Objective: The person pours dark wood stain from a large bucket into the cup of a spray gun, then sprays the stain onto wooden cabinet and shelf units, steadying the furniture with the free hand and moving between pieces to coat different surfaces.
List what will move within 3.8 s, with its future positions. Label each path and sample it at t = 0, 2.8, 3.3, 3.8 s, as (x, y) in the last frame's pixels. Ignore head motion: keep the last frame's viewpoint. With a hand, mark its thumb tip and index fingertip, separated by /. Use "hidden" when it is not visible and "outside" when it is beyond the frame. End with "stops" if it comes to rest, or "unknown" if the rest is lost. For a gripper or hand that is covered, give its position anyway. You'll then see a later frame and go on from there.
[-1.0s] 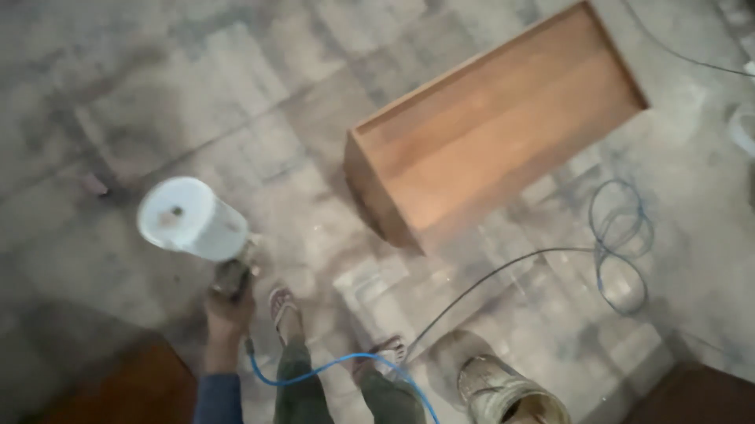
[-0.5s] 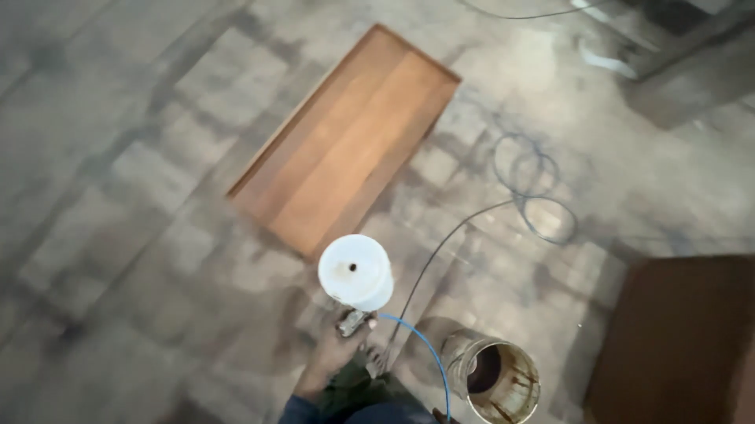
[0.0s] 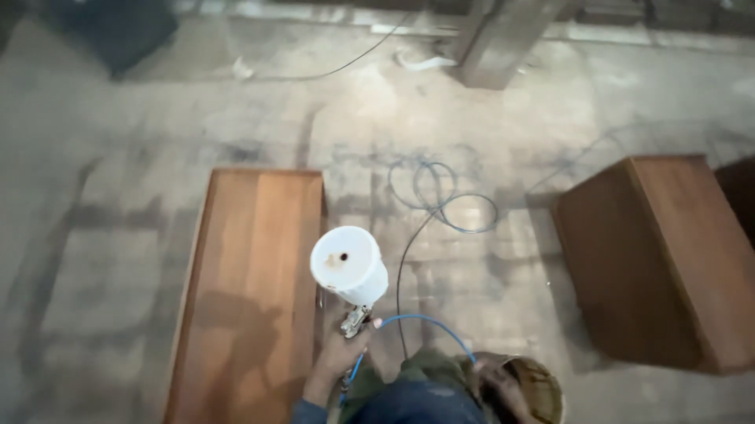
spray gun with white cup: (356, 280) (247, 103) (282, 199) (359, 212)
blue air hose: (436, 322) hidden hidden (239, 289)
left hand: (379, 326)/(370, 320) (270, 82)/(259, 93) (271, 170)/(274, 179) (314, 213)/(323, 213)

